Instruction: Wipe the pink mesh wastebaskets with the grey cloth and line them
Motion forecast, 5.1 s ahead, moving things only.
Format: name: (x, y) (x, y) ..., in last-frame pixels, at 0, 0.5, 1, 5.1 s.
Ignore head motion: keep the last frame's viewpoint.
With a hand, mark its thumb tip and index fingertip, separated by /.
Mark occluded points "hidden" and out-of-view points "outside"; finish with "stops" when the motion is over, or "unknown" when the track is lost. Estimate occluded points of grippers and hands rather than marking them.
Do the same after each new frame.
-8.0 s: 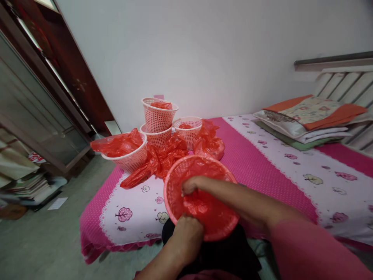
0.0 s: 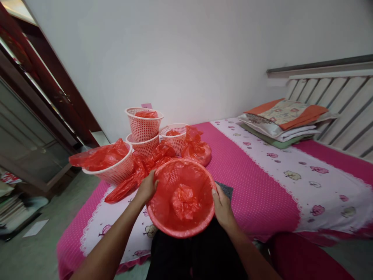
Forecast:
left hand: (158, 180)/(158, 173) (159, 176)/(159, 180) (150, 201)/(147, 204) (165, 174)/(165, 169)
right hand: (213, 188)/(208, 181) (214, 190)/(209, 182) (214, 190)/(210, 182) (178, 177)/(176, 172)

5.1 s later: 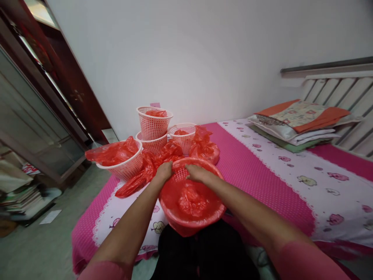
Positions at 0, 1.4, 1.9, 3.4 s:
left hand: (173, 172)/(173, 167) (179, 167)/(177, 167) (151, 181)/(150, 180) (175, 203)/(169, 194)

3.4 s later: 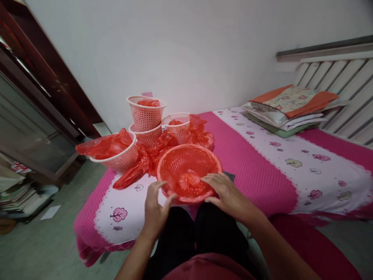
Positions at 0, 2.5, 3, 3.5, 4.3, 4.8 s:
right hand: (207, 196)/(199, 181) (212, 193)/(204, 188) (212, 193)/(204, 188) (212, 193)/(204, 188) (210, 193)/(202, 188) (189, 172)/(201, 180)

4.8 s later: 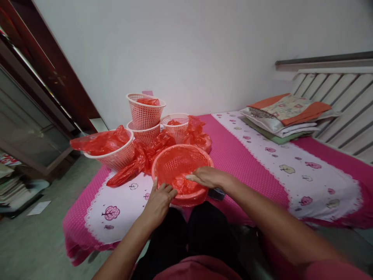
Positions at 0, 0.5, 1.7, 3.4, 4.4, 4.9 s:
left hand: (167, 197)/(175, 200) (166, 192)/(172, 196) (165, 190)/(174, 186) unknown
right hand: (185, 174)/(197, 182) (227, 169)/(225, 176) (224, 174)/(224, 174) (181, 197)/(188, 199) (170, 190)/(178, 189) (216, 183)/(213, 186)

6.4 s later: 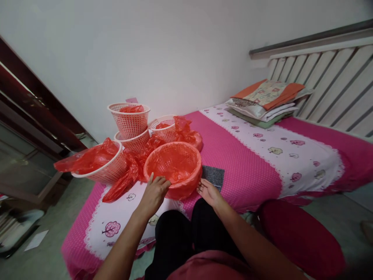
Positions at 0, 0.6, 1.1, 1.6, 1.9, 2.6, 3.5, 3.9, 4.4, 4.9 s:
pink mesh wastebasket: (173, 170) (169, 170) (169, 170) (165, 170) stops
red plastic bin liner: (177, 171) (174, 171) (174, 171) (171, 172) (170, 169) (170, 168) (170, 169) stops
left hand: (168, 186)/(170, 191) (155, 187)/(159, 182) (183, 184)/(183, 186) (166, 187)/(167, 193) (164, 177)/(164, 182) (167, 172)/(167, 175) (167, 173)/(167, 176) (165, 176)/(166, 179) (165, 177)/(166, 182) (158, 181)/(157, 188)
right hand: (200, 177)/(200, 179) (197, 177)/(198, 179) (197, 172)/(200, 175) (196, 166)/(198, 168) (193, 166)/(190, 171) (177, 178)/(180, 182) (185, 174)/(186, 179) (189, 173)/(189, 177) (180, 179)/(183, 182) (191, 182)/(191, 185)

